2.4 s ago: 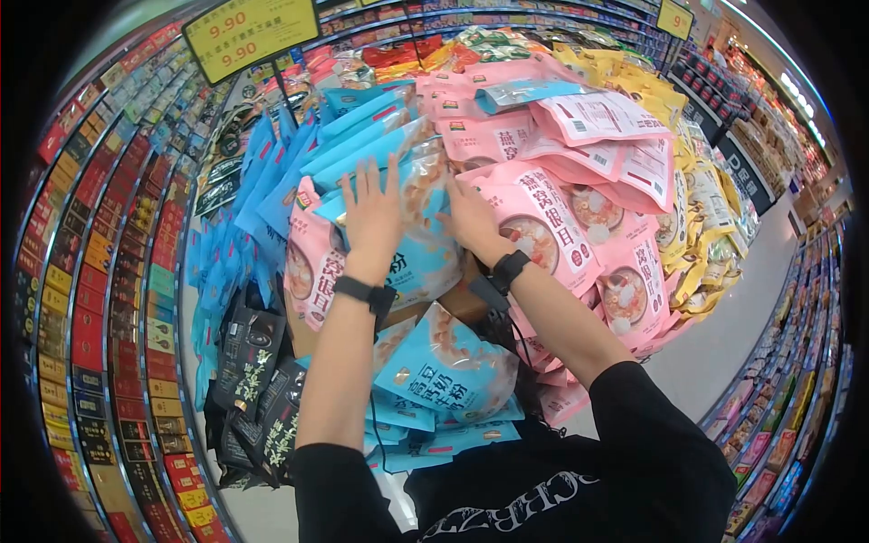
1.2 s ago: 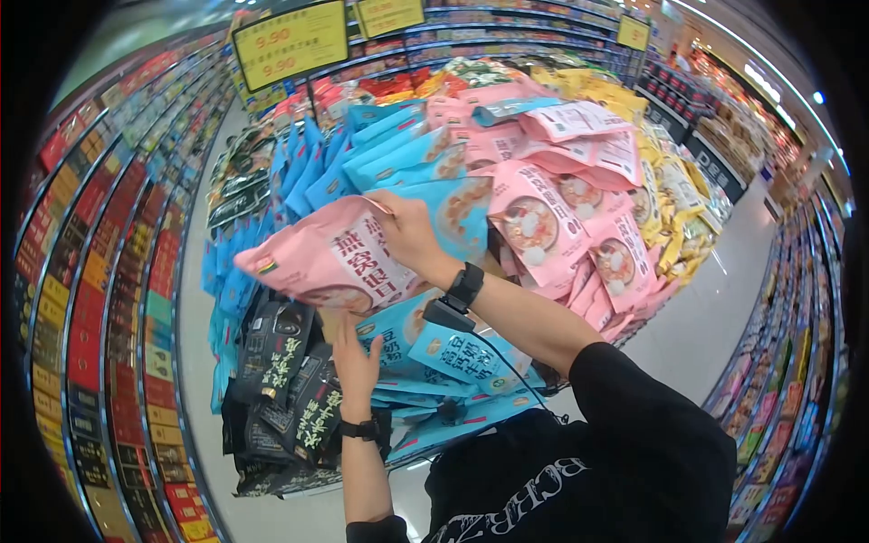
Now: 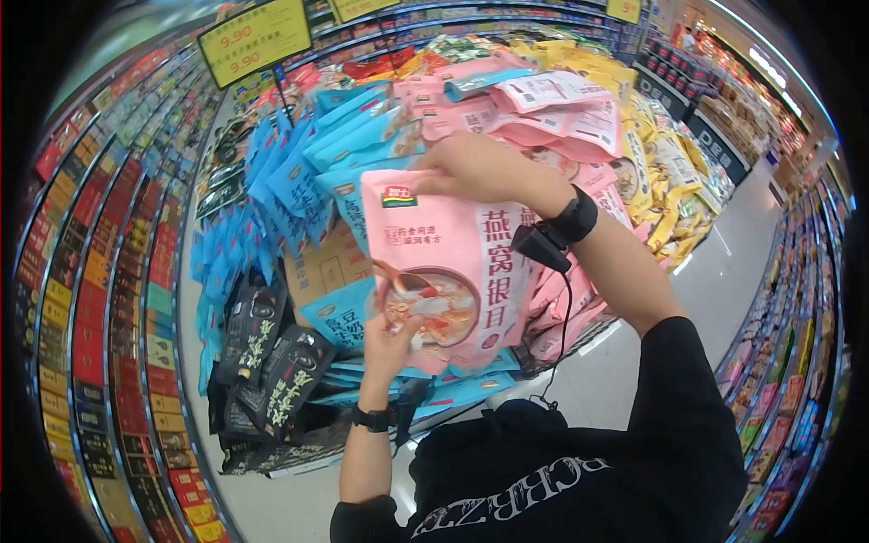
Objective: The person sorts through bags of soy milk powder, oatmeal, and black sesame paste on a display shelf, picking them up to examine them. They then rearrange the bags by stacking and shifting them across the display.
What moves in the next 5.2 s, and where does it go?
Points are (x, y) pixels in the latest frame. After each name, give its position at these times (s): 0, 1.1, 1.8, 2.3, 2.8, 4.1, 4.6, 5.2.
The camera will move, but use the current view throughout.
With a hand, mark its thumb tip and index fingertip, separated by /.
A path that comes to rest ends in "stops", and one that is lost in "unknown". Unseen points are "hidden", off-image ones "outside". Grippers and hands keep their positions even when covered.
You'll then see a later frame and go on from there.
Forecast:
pink oatmeal bag: (445, 269) (314, 226) (577, 208) (578, 230) (583, 234) (625, 198) stops
pink oatmeal bag: (550, 91) (550, 91) (550, 91) (550, 91) (550, 91) (605, 75) (667, 158) (628, 219)
left hand: (418, 317)/(417, 306) (320, 315)/(303, 295) (564, 274)/(548, 258) (555, 281)/(538, 271) (555, 289)/(545, 287) (616, 170)/(597, 143) (649, 204)/(640, 205) (643, 257)/(626, 247)
right hand: (415, 191)/(436, 180) (392, 157)/(416, 97) (604, 256)/(599, 229) (602, 265)/(597, 234) (603, 259)/(602, 222) (639, 45)/(637, 45) (681, 107)/(684, 84) (657, 217)/(645, 207)

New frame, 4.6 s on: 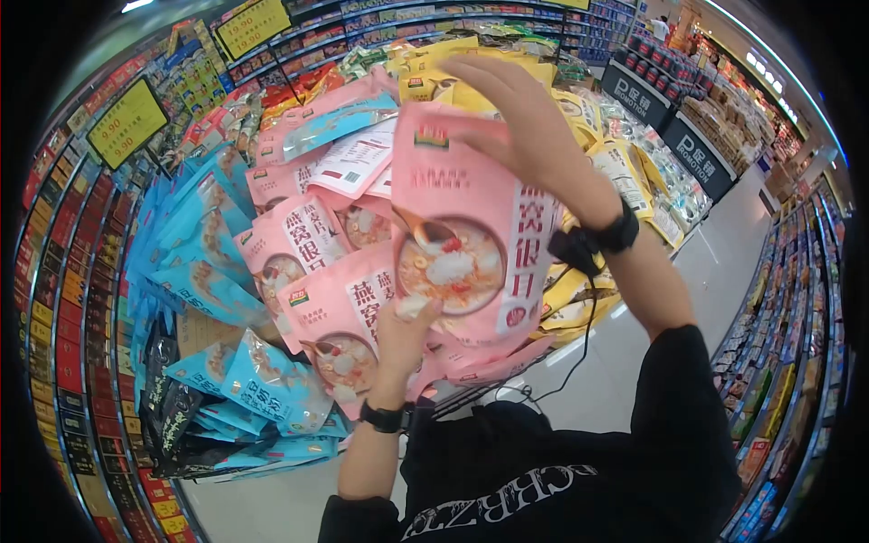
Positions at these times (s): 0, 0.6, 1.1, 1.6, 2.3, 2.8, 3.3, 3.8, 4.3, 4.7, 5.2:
pink oatmeal bag: (468, 231) (458, 298) (451, 284) (450, 290) stops
pink oatmeal bag: (430, 162) (430, 162) (430, 162) (430, 162) (436, 154) (424, 140) (398, 128) (429, 222) (341, 319) (345, 320) (358, 338)
left hand: (438, 305)/(432, 301) (460, 359)/(442, 340) (403, 347)/(373, 314) (398, 346)/(366, 314) (451, 197)/(431, 160) (431, 194)/(408, 154) (390, 229)/(390, 230) (411, 299)/(409, 289) (332, 386)/(316, 376) (358, 383)/(323, 357) (355, 375)/(314, 341)
right hand: (467, 134)/(463, 83) (501, 299)/(499, 276) (492, 278)/(492, 253) (486, 287)/(492, 259) (466, 159)/(454, 174) (442, 143)/(439, 151) (484, 187)/(495, 145) (498, 237)/(494, 218) (397, 337)/(392, 298) (396, 312)/(387, 289) (380, 136)/(381, 140)

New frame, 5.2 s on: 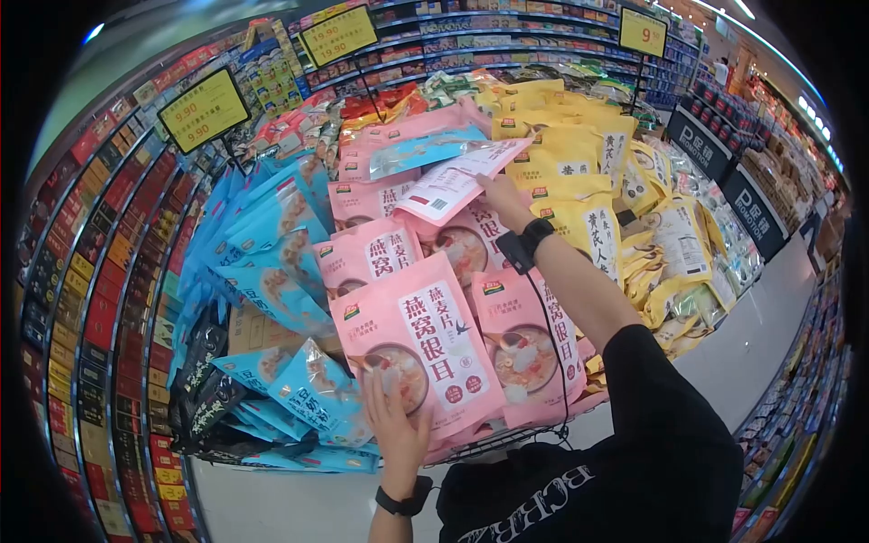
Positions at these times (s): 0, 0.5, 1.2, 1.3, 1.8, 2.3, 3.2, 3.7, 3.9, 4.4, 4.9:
pink oatmeal bag: (459, 181) (525, 142) (459, 132) (464, 131) (446, 166) (474, 186) (480, 224) stops
blue soy milk powder bag: (424, 151) (424, 151) hidden hidden hidden hidden (428, 156) (419, 144) (428, 120) (423, 203) (384, 492)
left hand: (426, 408)/(393, 372) (493, 221)/(477, 184) (422, 216)/(417, 204) (425, 198)/(421, 196) (415, 210)/(416, 218) (431, 211)/(430, 215) (436, 401)/(399, 365) (437, 398)/(399, 365) (437, 399)/(397, 365) (383, 401)/(363, 369) (363, 499)/(364, 461)
right hand: (476, 176)/(474, 179) (498, 158)/(503, 158) (525, 159)/(536, 142) (521, 156)/(536, 137) (502, 177)/(511, 154) (514, 170)/(521, 159) (475, 158)/(483, 159) (464, 118)/(459, 122) (460, 93)/(446, 90) (477, 50)/(439, 56) (379, 422)/(368, 407)

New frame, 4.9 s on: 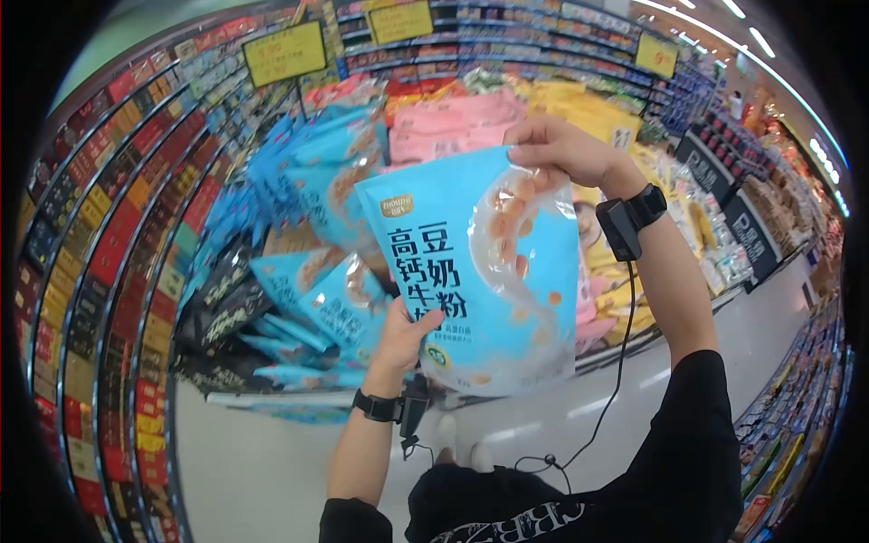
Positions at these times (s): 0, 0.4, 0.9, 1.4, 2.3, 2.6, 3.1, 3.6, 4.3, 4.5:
blue soy milk powder bag: (478, 269) (320, 384) (202, 398) (305, 188) (305, 202) stops
blue soy milk powder bag: (346, 305) (346, 305) (346, 305) (346, 305) (346, 305) (346, 305) (345, 307) (320, 285) (230, 195) (247, 216)
left hand: (438, 315)/(437, 288) (323, 408)/(319, 396) (221, 424)/(219, 414) (232, 297)/(226, 273) (284, 256)/(278, 251) (299, 241)/(288, 218) (266, 269)/(263, 260) (251, 271)/(246, 252) (234, 224)/(231, 216) (254, 243)/(253, 233)
right hand: (513, 155)/(497, 164) (372, 388)/(370, 353) (244, 403)/(251, 395) (316, 209)/(322, 205) (339, 228)/(351, 225) (360, 262)/(368, 256) (360, 315)/(375, 310) (345, 303)/(352, 294) (249, 201)/(264, 184) (260, 218)/(281, 200)

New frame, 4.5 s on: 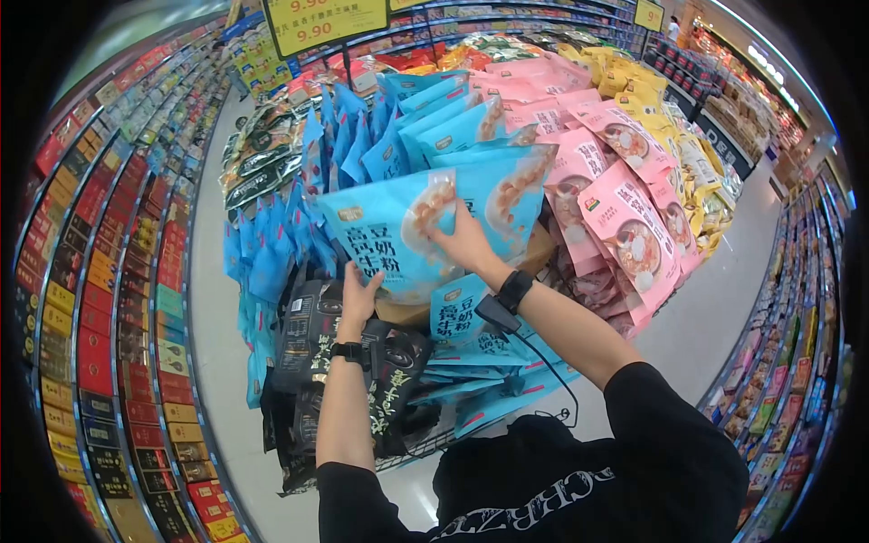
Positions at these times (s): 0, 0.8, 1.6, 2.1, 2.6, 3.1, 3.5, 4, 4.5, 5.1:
blue soy milk powder bag: (394, 233) (425, 238) stops
blue soy milk powder bag: (459, 310) (459, 310) (502, 306) (501, 281) (450, 271) (433, 287) (508, 248) (517, 264) (496, 304) (523, 288)
blue soy milk powder bag: hidden (530, 331) (530, 331) (530, 331) (536, 327) (531, 324) (548, 320) (549, 310) (536, 308) (531, 302)
left hand: (382, 272)/(366, 259) (413, 301)/(390, 285) (466, 309)/(457, 321) (457, 288)/(452, 271) (456, 330)/(433, 314) (447, 345)/(421, 334) (510, 292)/(496, 282) (516, 291)/(501, 281) (478, 324)/(466, 326) (509, 339)/(491, 328)
right hand: (427, 230)/(447, 199) (538, 262)/(538, 258) (541, 282)/(544, 270) (539, 305)/(533, 291) (563, 333)/(555, 308) (575, 332)/(567, 324) (588, 310)/(580, 307) (579, 290)/(574, 286) (568, 288)/(564, 287) (553, 281)/(549, 279)

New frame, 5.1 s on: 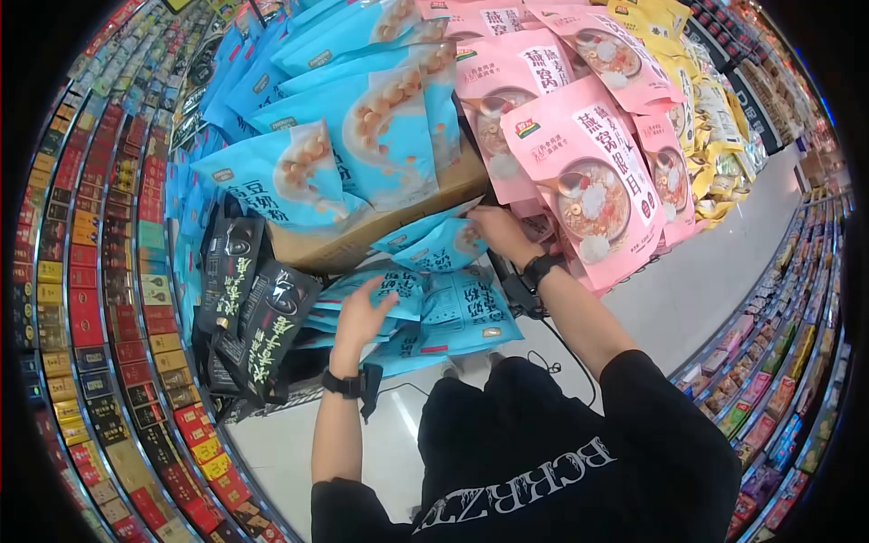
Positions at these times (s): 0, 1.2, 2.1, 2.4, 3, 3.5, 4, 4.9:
blue soy milk powder bag: (448, 339) (425, 345) (468, 313) (467, 314) hidden hidden (469, 325) (469, 325)
blue soy milk powder bag: hidden (368, 287) (368, 287) (368, 287) (353, 293) (344, 300) (338, 305) (338, 305)
blue soy milk powder bag: (380, 292) (380, 292) (380, 292) (380, 292) (371, 309) (404, 319) (387, 318) (393, 309)
left hand: (393, 296)/(379, 278) (400, 370)/(407, 360) (428, 328)/(430, 326) (422, 338)/(422, 325) (345, 345)/(347, 344) (377, 359)/(376, 356) (346, 368)/(331, 357) (338, 381)/(335, 373)
right hand: (474, 224)/(470, 220) (488, 281)/(487, 269) (504, 315)/(497, 297) (500, 312)/(506, 302) (383, 285)/(386, 279) (363, 277)/(362, 273) (362, 330)/(361, 315) (379, 335)/(374, 326)

